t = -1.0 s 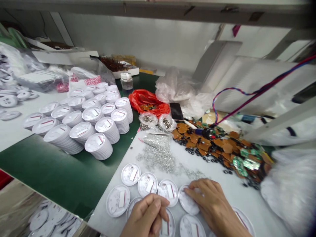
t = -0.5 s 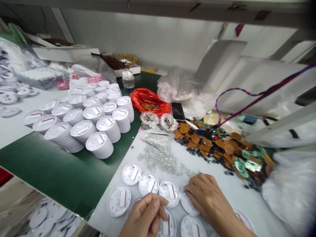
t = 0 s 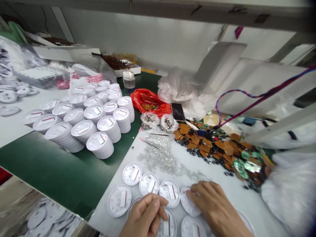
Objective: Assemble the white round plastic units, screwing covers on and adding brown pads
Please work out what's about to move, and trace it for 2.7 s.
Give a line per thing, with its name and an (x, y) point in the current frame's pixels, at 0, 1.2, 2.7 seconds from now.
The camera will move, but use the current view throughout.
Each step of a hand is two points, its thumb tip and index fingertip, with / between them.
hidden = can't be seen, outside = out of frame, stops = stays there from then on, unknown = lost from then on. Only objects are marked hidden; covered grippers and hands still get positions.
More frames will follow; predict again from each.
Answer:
left hand: (162, 197)/(167, 208) (170, 201)/(174, 210) (199, 211)/(195, 228)
right hand: (200, 199)/(187, 193) (192, 198)/(187, 191) (201, 213)/(196, 208)

